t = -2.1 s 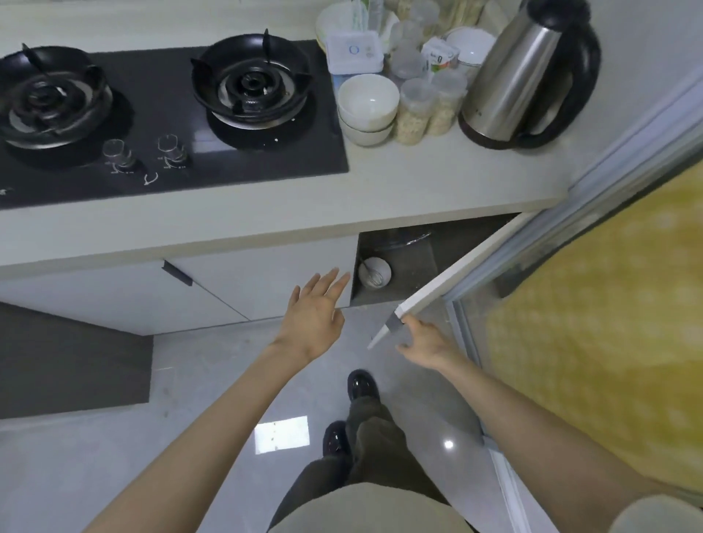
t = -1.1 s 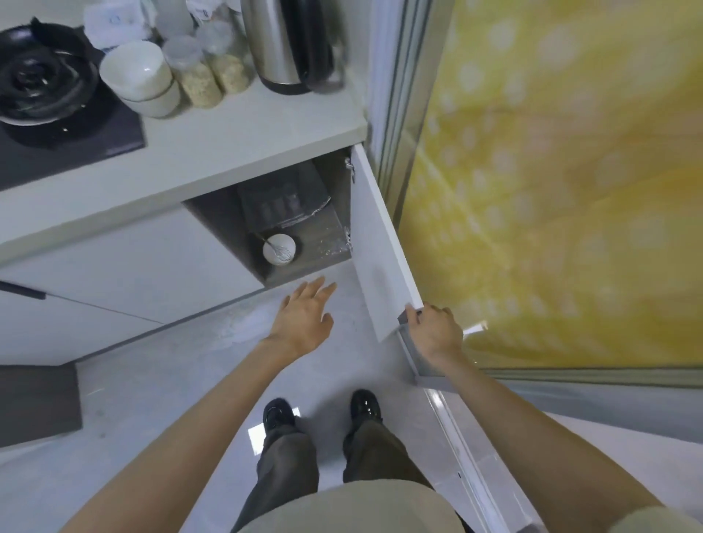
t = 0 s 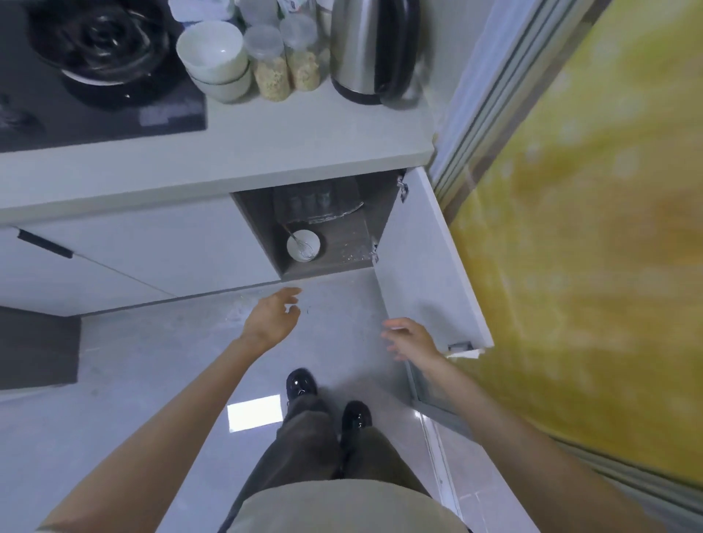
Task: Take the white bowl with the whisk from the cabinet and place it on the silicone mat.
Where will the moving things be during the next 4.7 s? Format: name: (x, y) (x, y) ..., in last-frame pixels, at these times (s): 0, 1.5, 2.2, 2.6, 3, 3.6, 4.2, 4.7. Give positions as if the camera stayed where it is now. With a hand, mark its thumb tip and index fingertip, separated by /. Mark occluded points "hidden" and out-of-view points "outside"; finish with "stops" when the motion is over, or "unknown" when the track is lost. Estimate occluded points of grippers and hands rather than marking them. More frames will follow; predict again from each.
white bowl: (303, 245) (301, 247) (312, 253) (322, 268) (308, 282) (274, 274) (300, 276) (351, 309)
whisk with orange handle: (295, 240) (292, 240) (305, 242) (307, 253) (281, 261) (228, 257) (247, 264) (298, 297)
left hand: (293, 308)/(299, 292) (282, 270)/(284, 264) (279, 273)/(282, 267) (286, 279)/(285, 271) (282, 282)/(281, 278) (263, 249)/(264, 253) (285, 253)/(272, 259) (338, 287)/(320, 289)
right hand: (385, 334)/(382, 327) (304, 252)/(307, 247) (314, 264)/(316, 265) (326, 276)/(329, 278) (316, 289)/(317, 290) (296, 279)/(288, 273) (382, 263)/(375, 242) (452, 323)/(466, 292)

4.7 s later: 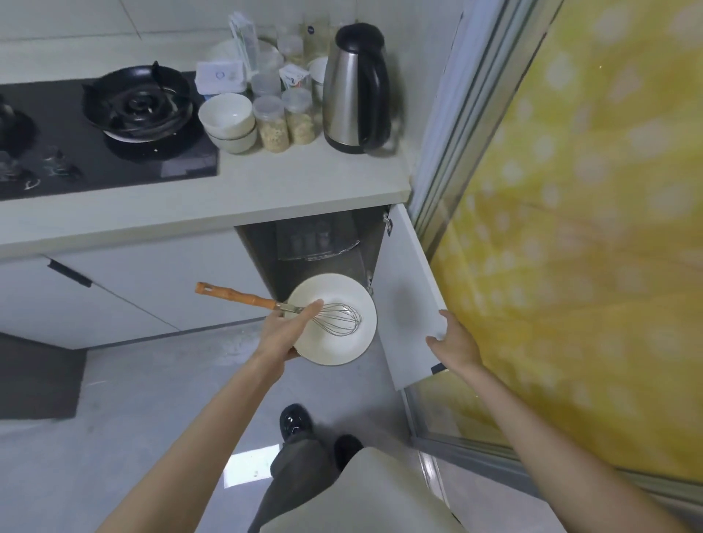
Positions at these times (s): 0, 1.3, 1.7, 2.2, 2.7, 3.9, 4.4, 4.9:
white cabinet door: (406, 297) (238, 362) hidden hidden hidden hidden hidden hidden
white bowl: (332, 319) outside outside hidden hidden hidden hidden hidden
whisk with orange handle: (285, 307) outside outside hidden hidden hidden hidden hidden
left hand: (320, 298)/(306, 303) outside outside unknown
right hand: (428, 337)/(441, 310) outside outside unknown

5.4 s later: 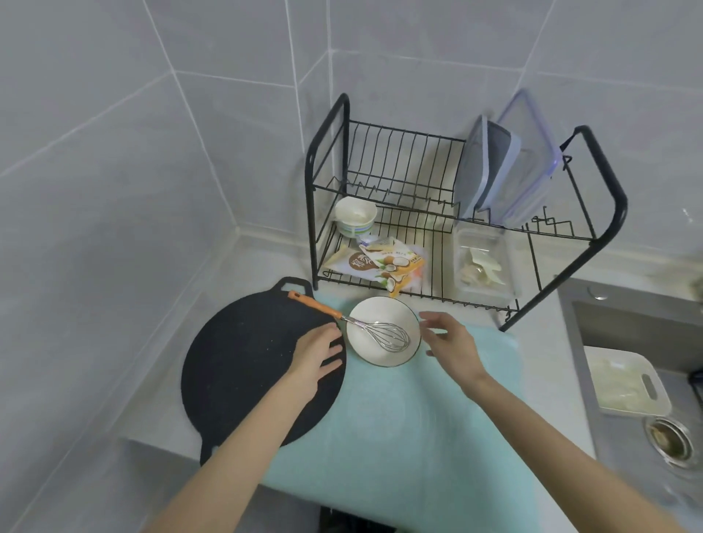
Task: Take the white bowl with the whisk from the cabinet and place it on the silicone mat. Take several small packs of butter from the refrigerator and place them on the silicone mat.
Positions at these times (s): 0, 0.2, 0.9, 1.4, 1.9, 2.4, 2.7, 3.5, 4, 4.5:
left hand: (341, 330)/(339, 325) (321, 327)/(322, 318) outside unknown
right hand: (424, 327)/(419, 317) (408, 325)/(398, 311) (381, 503)/(355, 483) unknown

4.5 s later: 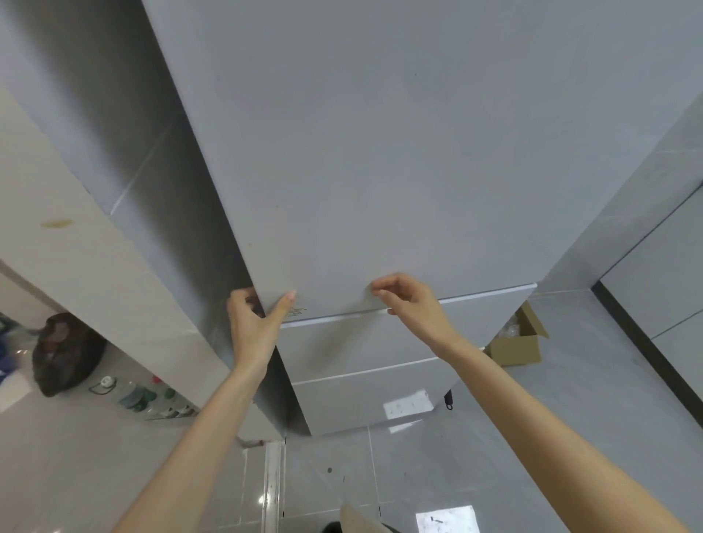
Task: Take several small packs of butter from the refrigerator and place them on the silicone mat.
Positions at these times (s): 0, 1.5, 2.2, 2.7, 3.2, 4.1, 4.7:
upper refrigerator door: (401, 154) outside hidden hidden outside stops
left hand: (293, 293)/(262, 290) outside outside unknown
right hand: (381, 293)/(372, 288) outside outside outside outside outside unknown

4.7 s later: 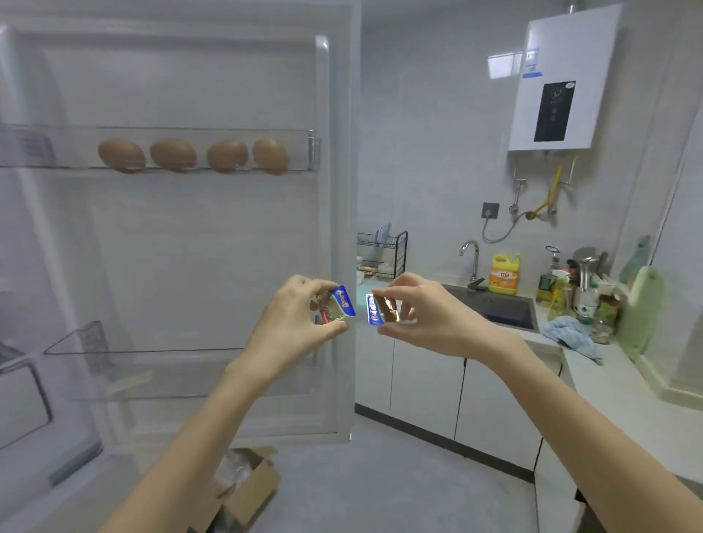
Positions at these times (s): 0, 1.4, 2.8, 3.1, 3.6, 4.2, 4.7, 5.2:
small blue and gold butter pack: (336, 303) (440, 276) (349, 273) (342, 280) (338, 289) stops
small blue and gold butter pack: (382, 309) (464, 288) (361, 276) (351, 284) (343, 294) (343, 287) stops
left hand: (347, 323)/(340, 284) (445, 284)/(438, 272) (353, 275)/(348, 272) (347, 281)/(341, 279) (341, 289)/(338, 287) (335, 282)/(329, 280) (327, 273)/(324, 269) (339, 273)/(333, 268)
right hand: (377, 326)/(367, 288) (463, 290)/(460, 277) (363, 274)/(359, 268) (354, 280)/(349, 274) (346, 289)/(340, 286) (345, 281)/(341, 280) (344, 272)/(339, 269) (355, 276)/(348, 272)

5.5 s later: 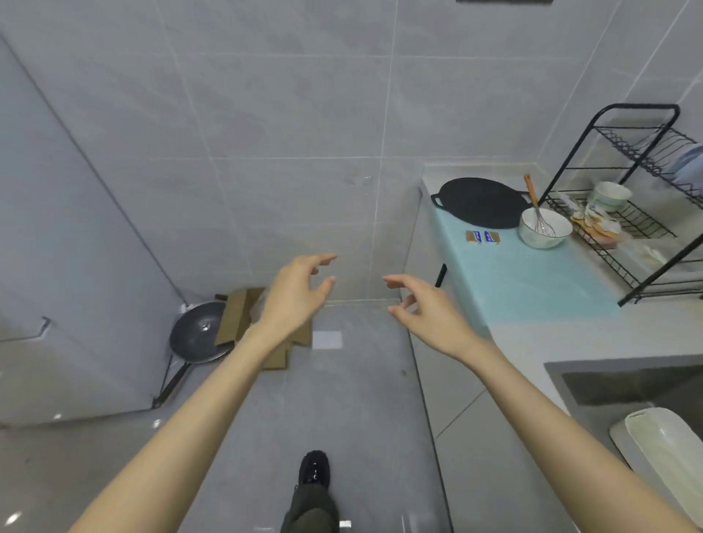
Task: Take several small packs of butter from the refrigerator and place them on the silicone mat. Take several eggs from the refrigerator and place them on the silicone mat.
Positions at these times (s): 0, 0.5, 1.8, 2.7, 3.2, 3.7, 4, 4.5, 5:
left hand: (333, 277)/(334, 253) (156, 394)/(161, 359) outside outside unknown
right hand: (390, 306)/(384, 278) (233, 414)/(216, 386) outside outside unknown

